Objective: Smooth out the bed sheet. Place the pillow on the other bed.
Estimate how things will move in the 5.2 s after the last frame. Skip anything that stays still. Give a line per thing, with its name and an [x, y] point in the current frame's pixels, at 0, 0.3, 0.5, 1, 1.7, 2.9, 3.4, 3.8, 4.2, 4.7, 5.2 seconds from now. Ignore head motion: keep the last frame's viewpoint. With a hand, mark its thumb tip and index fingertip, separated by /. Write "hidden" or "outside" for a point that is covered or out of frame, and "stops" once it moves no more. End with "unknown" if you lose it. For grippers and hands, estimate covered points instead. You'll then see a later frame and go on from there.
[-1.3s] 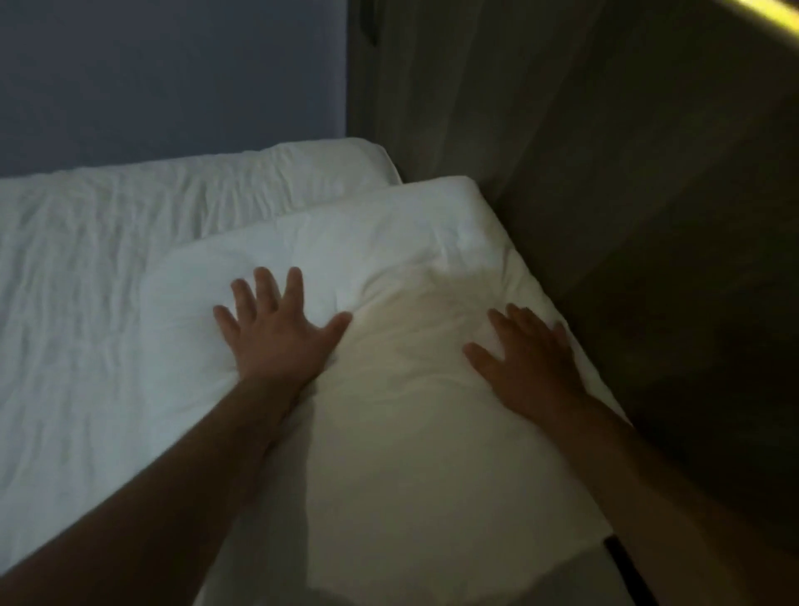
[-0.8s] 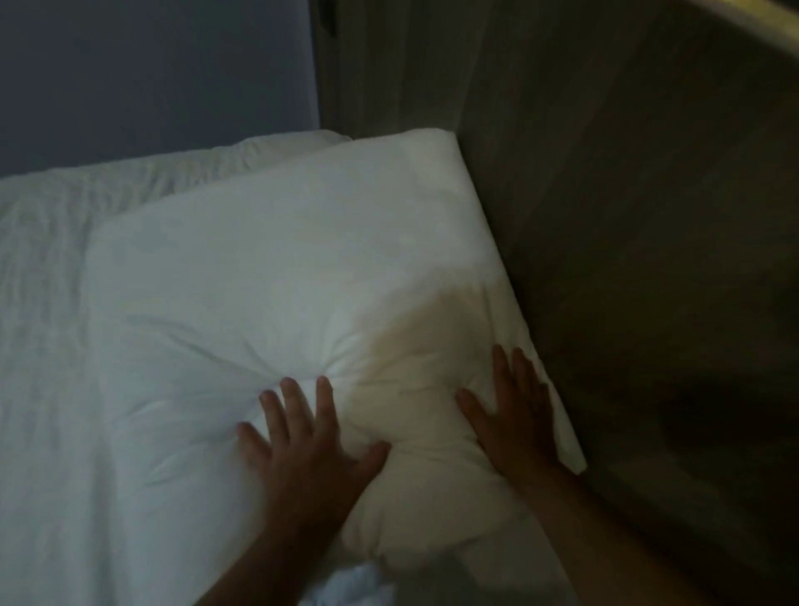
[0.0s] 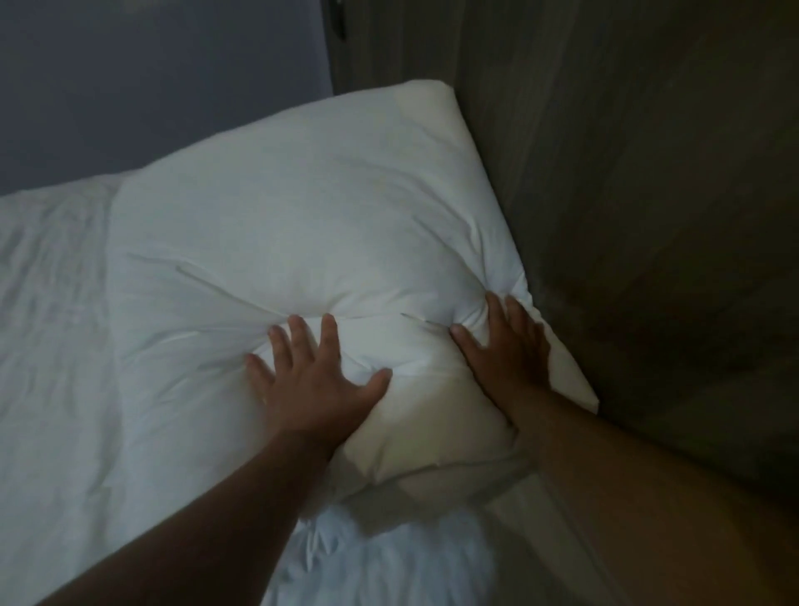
folded white duvet: [337, 287] [329, 289] [320, 298] stops
left hand: [384, 368]/[323, 314] [377, 375]/[315, 319] [347, 392]/[311, 360] unknown
right hand: [454, 326]/[490, 294] [470, 352]/[503, 328] [507, 418]/[518, 388] unknown

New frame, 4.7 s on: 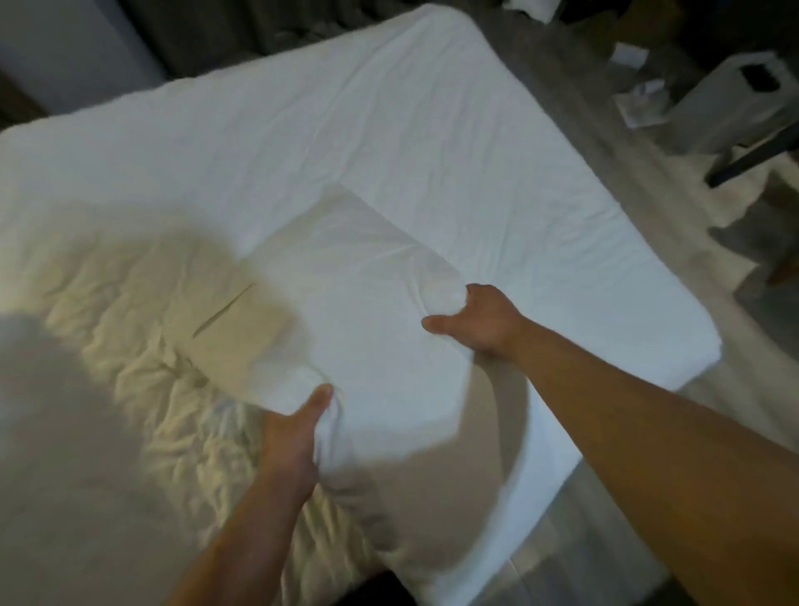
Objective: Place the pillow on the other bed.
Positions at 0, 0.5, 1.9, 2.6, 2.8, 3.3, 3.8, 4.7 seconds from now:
white pillow: [381, 375] [612, 520] outside hidden hidden hidden hidden hidden
left hand: [326, 391]/[316, 380] [569, 476]/[545, 421] unknown
right hand: [420, 323]/[444, 310] outside unknown

